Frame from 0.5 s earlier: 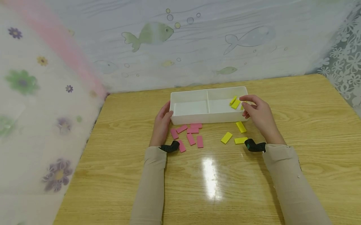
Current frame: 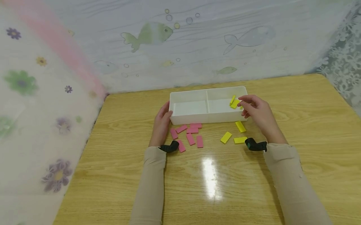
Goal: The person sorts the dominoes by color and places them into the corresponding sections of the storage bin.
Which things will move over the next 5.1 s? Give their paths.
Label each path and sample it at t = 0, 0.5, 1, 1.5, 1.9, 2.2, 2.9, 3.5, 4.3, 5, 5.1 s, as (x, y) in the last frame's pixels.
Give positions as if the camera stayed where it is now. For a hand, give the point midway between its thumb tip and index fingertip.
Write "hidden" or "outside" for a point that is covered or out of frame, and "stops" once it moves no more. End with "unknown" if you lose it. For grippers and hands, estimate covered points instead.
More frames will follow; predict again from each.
yellow domino: (241, 127) (241, 127) (241, 127) (241, 127) (241, 127) (239, 126) (238, 129) (238, 127) (247, 118) (256, 110) (256, 110)
right hand: (238, 101) (240, 104) (242, 113) (244, 119) (241, 123) (237, 126) (238, 130) (239, 128) (245, 116) (255, 110) (255, 109)

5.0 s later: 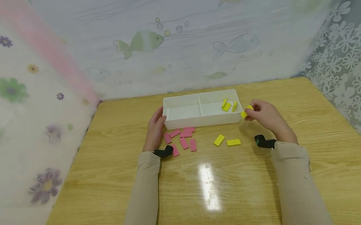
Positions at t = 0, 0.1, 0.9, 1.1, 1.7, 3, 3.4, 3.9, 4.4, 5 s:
yellow domino: (246, 112) (246, 112) (245, 107) (245, 107) (242, 104) (232, 107) (229, 109) (225, 109) (224, 107) (223, 106)
right hand: (245, 112) (245, 111) (247, 108) (244, 106) (239, 105) (230, 108) (227, 109) (224, 110) (222, 110) (221, 109)

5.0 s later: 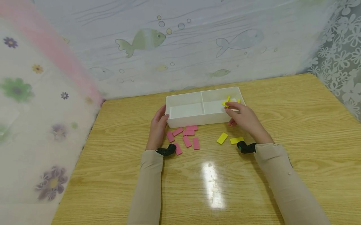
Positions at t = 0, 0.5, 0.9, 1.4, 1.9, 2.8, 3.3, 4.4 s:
yellow domino: (226, 104) (225, 102) (219, 110) stops
right hand: (224, 107) (223, 107) (223, 108) (227, 106) (229, 104) (235, 105) (232, 112) (225, 123)

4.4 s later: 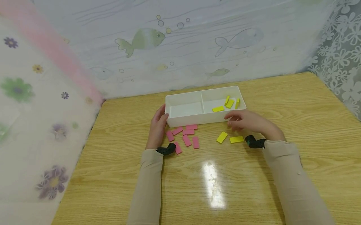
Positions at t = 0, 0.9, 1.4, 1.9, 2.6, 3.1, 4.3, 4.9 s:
yellow domino: (222, 137) (222, 137) (220, 137) (219, 136) (219, 128) (221, 125) (224, 122) (227, 121)
right hand: (224, 122) (215, 137) (215, 137) (214, 139) (214, 128) (215, 126) (218, 122) (222, 122)

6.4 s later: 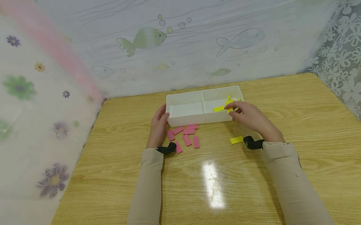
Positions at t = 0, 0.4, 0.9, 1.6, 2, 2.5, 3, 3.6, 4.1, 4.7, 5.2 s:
yellow domino: (230, 110) (231, 106) (231, 100) (231, 98) (232, 96) (231, 98) (230, 98) (213, 104) stops
right hand: (225, 112) (227, 109) (230, 103) (231, 103) (231, 102) (227, 103) (226, 104) (225, 105) (227, 104) (227, 106) (231, 114)

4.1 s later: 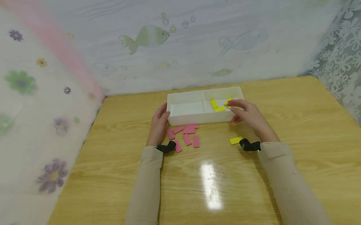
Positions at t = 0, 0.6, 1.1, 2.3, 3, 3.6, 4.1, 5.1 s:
yellow domino: (236, 140) (236, 140) (236, 140) (236, 140) (235, 141) (237, 136) (235, 131) (231, 125)
right hand: (228, 105) (228, 107) (232, 114) (233, 137) (234, 142) (234, 137) (232, 130) (230, 125)

